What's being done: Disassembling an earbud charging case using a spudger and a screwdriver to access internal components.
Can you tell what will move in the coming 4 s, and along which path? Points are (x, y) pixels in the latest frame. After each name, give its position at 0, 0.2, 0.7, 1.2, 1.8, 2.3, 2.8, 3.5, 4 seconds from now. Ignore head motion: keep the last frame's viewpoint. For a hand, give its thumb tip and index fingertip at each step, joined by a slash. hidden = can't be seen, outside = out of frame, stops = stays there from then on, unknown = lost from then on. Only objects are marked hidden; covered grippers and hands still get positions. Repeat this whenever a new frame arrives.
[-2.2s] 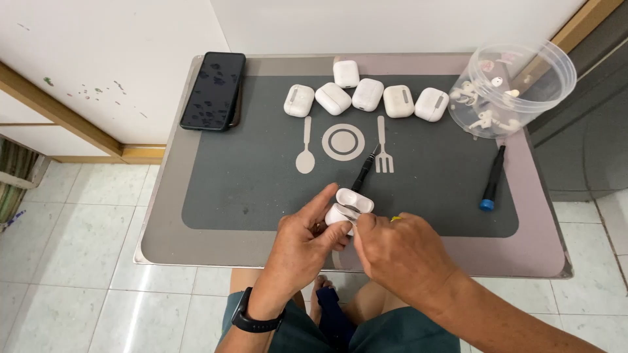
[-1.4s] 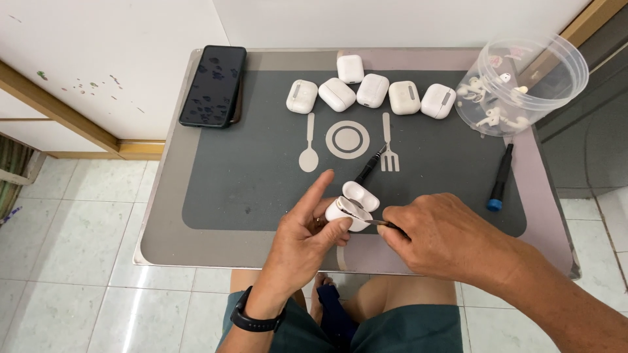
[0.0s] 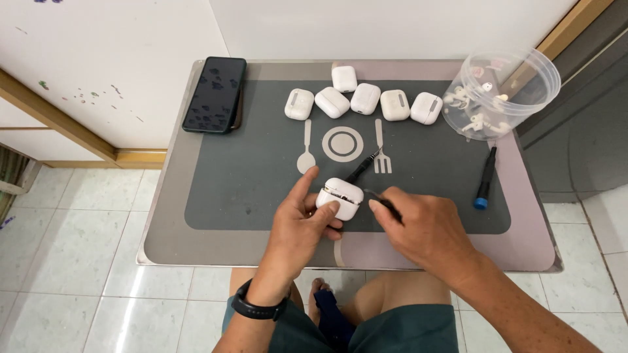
white charging case outer shell: (337, 205) (338, 212) (320, 201) (313, 171) (330, 168) (306, 156) stops
white charging case lid: (344, 189) (347, 197) (334, 189) (316, 197) (316, 197) (316, 197) (315, 191) (247, 177) (247, 177)
case insert with blue circuit board: (341, 197) hidden hidden hidden (347, 180) (382, 189) (400, 191) (361, 201) (318, 201)
black-handled metal spudger: (390, 208) (389, 200) (374, 202) (369, 196) (383, 193) (418, 204) (437, 209) (390, 222) (421, 160)
left hand: (334, 206)/(312, 174) (334, 209)/(315, 172) (315, 191)/(318, 173) (319, 158)/(321, 148) (329, 154)/(339, 141) (303, 154)/(304, 132) (318, 205)/(317, 177) (356, 197)/(353, 181) (321, 210)/(329, 194)
right hand: (379, 202)/(389, 214) (358, 208)/(361, 189) (348, 192)/(342, 181) (342, 191)/(340, 178) (350, 176)/(349, 174) (390, 191)/(393, 162) (407, 203)/(417, 183) (359, 222)/(375, 206) (410, 168)/(423, 126)

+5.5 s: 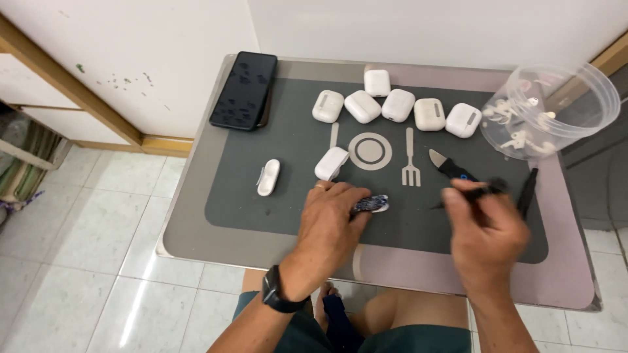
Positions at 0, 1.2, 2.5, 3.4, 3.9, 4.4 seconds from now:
white charging case lid: (268, 177) (268, 177) (268, 177) (268, 177) (260, 173) (243, 180)
case insert with blue circuit board: (370, 204) (366, 202) (368, 213) (359, 158) (366, 152) (366, 154)
black precision screwdriver: (475, 194) (493, 179) (452, 207) (411, 92) (411, 102) (408, 100)
left hand: (365, 214)/(369, 194) (364, 216)/(361, 186) (362, 224)/(363, 205) (358, 167)/(346, 157) (367, 159)/(360, 147) (366, 161)/(361, 147)
right hand: (453, 193)/(457, 182) (500, 167)/(525, 135) (449, 213)/(468, 179) (414, 109)/(439, 79) (408, 128)/(422, 107) (407, 125)/(417, 102)

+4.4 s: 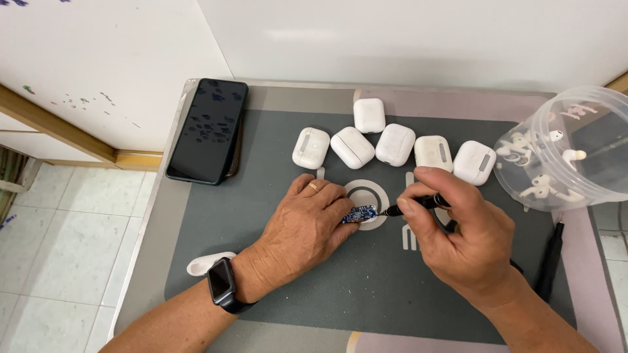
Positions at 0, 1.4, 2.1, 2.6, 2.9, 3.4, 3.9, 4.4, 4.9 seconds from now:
black precision screwdriver: (414, 204) (397, 206) (385, 208) (395, 209) (401, 209) (418, 215) (412, 213) (408, 215) (399, 216)
right hand: (409, 198)/(423, 174) (379, 183)/(387, 200) (386, 195)/(363, 169) (378, 189)/(356, 184) (397, 182)/(394, 160) (416, 188)/(400, 183) (408, 189)/(390, 182) (380, 194)/(385, 190) (396, 204)/(370, 190)

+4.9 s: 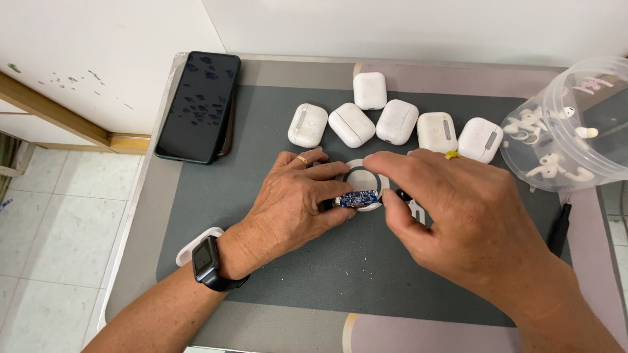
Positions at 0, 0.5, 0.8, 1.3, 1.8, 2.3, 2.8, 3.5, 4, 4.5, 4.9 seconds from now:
black precision screwdriver: (401, 195) (406, 194) (409, 194) (414, 193) (407, 195) (416, 198) (414, 195) (412, 191) (405, 193) (413, 193) (413, 193)
left hand: (353, 210)/(356, 192) (352, 210)/(360, 192) (353, 212)/(355, 195) (347, 212)/(357, 190) (348, 212)/(355, 190) (348, 212)/(357, 196) (346, 214)/(353, 188) (343, 214)/(353, 189) (346, 214)/(349, 196) (346, 209)/(332, 205) (350, 209)/(318, 213)
right hand: (398, 183)/(371, 167) (406, 191)/(359, 164) (399, 192)/(362, 167) (384, 177)/(392, 160) (401, 182)/(376, 160) (390, 181)/(389, 169) (397, 194)/(372, 162) (395, 173)/(390, 158) (401, 202)/(380, 148) (395, 177)/(393, 158) (409, 184)/(387, 155)

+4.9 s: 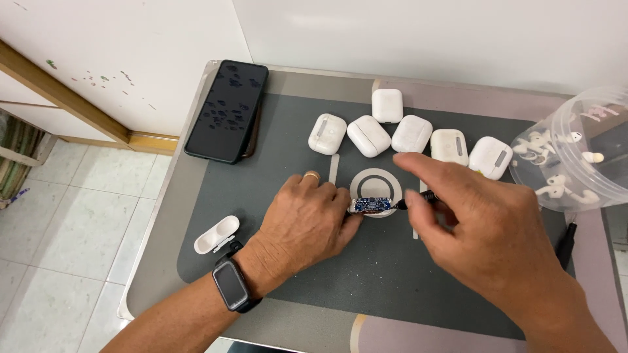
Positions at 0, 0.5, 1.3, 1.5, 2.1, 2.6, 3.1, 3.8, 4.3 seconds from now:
left hand: (362, 213)/(331, 215) (371, 214)/(363, 193) (366, 218)/(366, 195) (367, 214)/(361, 196) (369, 214)/(360, 199) (367, 214)/(362, 197) (368, 214)/(359, 200) (367, 213)/(360, 199) (367, 214)/(368, 196)
right hand: (422, 190)/(403, 161) (411, 179)/(414, 174) (407, 186)/(406, 175) (409, 187)/(398, 169) (402, 192)/(399, 149) (396, 185)/(411, 170) (403, 193)/(405, 174) (410, 183)/(407, 174) (407, 185)/(406, 182)

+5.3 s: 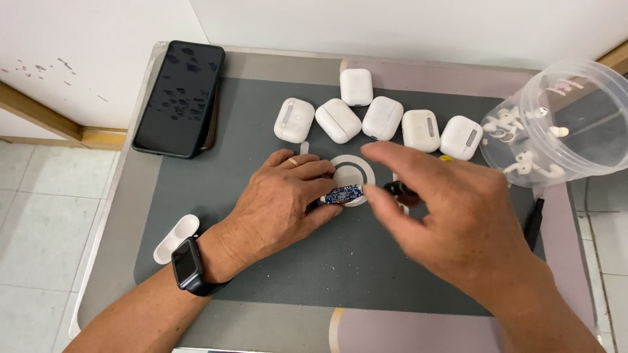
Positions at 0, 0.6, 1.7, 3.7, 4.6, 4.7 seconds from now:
black precision screwdriver: (397, 188) (396, 186) (396, 186) (407, 169) (379, 192) (379, 192)
left hand: (339, 207)/(341, 183) (338, 204)/(338, 184) (336, 207)/(341, 172) outside (332, 208)/(329, 188) (332, 207)/(331, 186)
right hand: (370, 182)/(370, 154) (387, 174)/(375, 151) (401, 185)/(373, 141) (400, 166)/(388, 124) (361, 188)/(356, 152) (360, 188)/(355, 152)

